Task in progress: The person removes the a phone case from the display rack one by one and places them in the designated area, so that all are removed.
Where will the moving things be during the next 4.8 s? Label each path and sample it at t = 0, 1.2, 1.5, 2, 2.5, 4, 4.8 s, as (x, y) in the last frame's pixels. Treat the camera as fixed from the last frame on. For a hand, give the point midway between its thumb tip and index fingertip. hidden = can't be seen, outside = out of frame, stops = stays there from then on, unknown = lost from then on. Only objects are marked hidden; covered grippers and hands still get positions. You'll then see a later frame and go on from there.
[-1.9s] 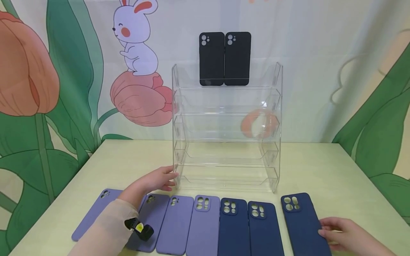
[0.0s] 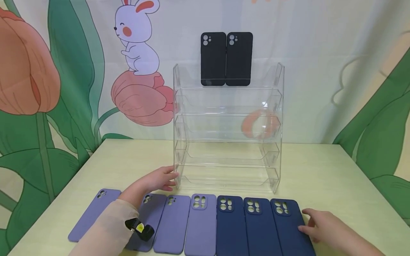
right hand: (291, 213) (270, 150) (266, 139) (263, 128) (258, 114) (249, 79) (246, 71)

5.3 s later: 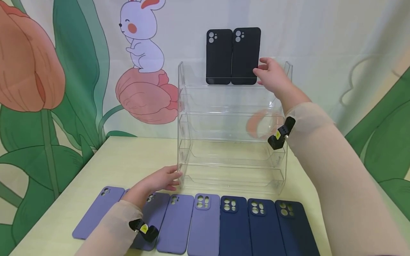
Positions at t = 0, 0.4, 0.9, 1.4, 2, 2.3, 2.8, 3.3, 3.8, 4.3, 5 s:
black phone case: (246, 56) (247, 56) (254, 45) (257, 59) (258, 83) (259, 95) (258, 103) (258, 112) (260, 123) (262, 134) (273, 148)
right hand: (253, 68) (253, 67) (255, 61) (258, 74) (260, 96) (260, 106) (261, 114) (261, 122) (262, 131) (266, 140) (275, 153)

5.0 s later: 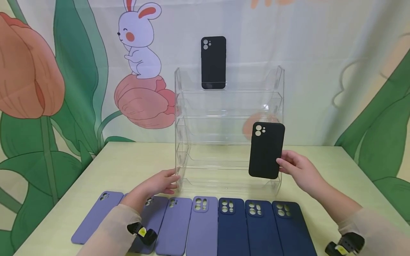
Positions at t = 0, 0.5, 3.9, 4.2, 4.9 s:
black phone case: (267, 150) (277, 159) (326, 230) (325, 231) (322, 232)
right hand: (269, 155) (278, 163) (327, 224) unknown

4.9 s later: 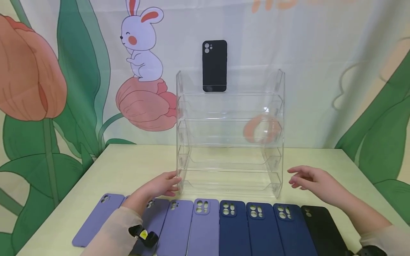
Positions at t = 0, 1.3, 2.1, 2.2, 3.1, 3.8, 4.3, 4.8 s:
right hand: (283, 171) (252, 121) (240, 101) (238, 100) (232, 82) (229, 78) (225, 78) (225, 75)

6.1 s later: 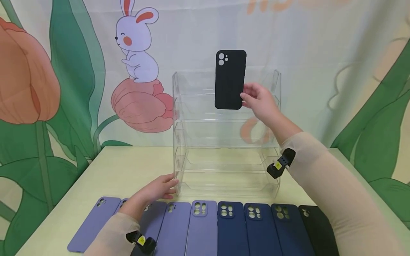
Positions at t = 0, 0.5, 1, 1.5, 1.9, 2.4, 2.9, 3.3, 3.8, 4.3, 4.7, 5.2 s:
black phone case: hidden (232, 94) (237, 109) (242, 120) (248, 129) (259, 135) (275, 141) (288, 149) (293, 158) (300, 165) (303, 169) (309, 175)

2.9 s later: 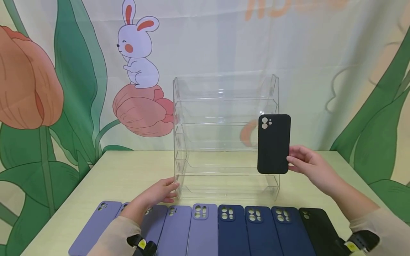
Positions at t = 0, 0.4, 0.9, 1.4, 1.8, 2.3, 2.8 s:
black phone case: (274, 144) (286, 152) (292, 160) (299, 167) (303, 171) (308, 177) (313, 182)
right hand: (279, 152) (290, 159) (298, 167) (305, 173) (309, 177) (315, 182) (319, 187)

